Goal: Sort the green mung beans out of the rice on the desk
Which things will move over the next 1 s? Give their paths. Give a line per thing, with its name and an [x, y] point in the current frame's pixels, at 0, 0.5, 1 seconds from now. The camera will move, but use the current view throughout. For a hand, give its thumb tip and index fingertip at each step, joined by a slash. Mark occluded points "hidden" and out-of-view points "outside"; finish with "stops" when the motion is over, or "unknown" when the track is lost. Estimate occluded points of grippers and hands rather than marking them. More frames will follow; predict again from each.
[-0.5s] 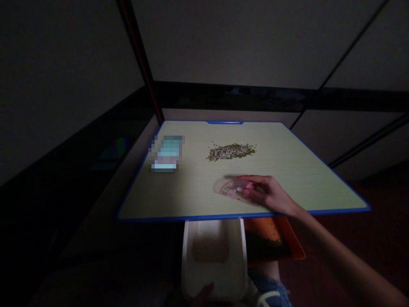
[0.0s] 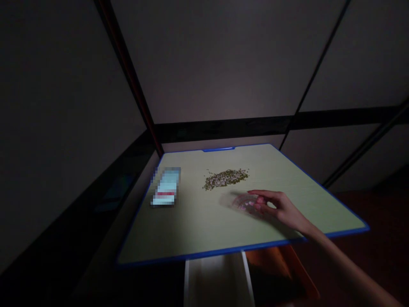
clear pink plastic protractor: [244, 203] [252, 173] [233, 154]
right hand: [254, 205]/[246, 196] [256, 172]/[251, 166] [235, 153]/[234, 149]

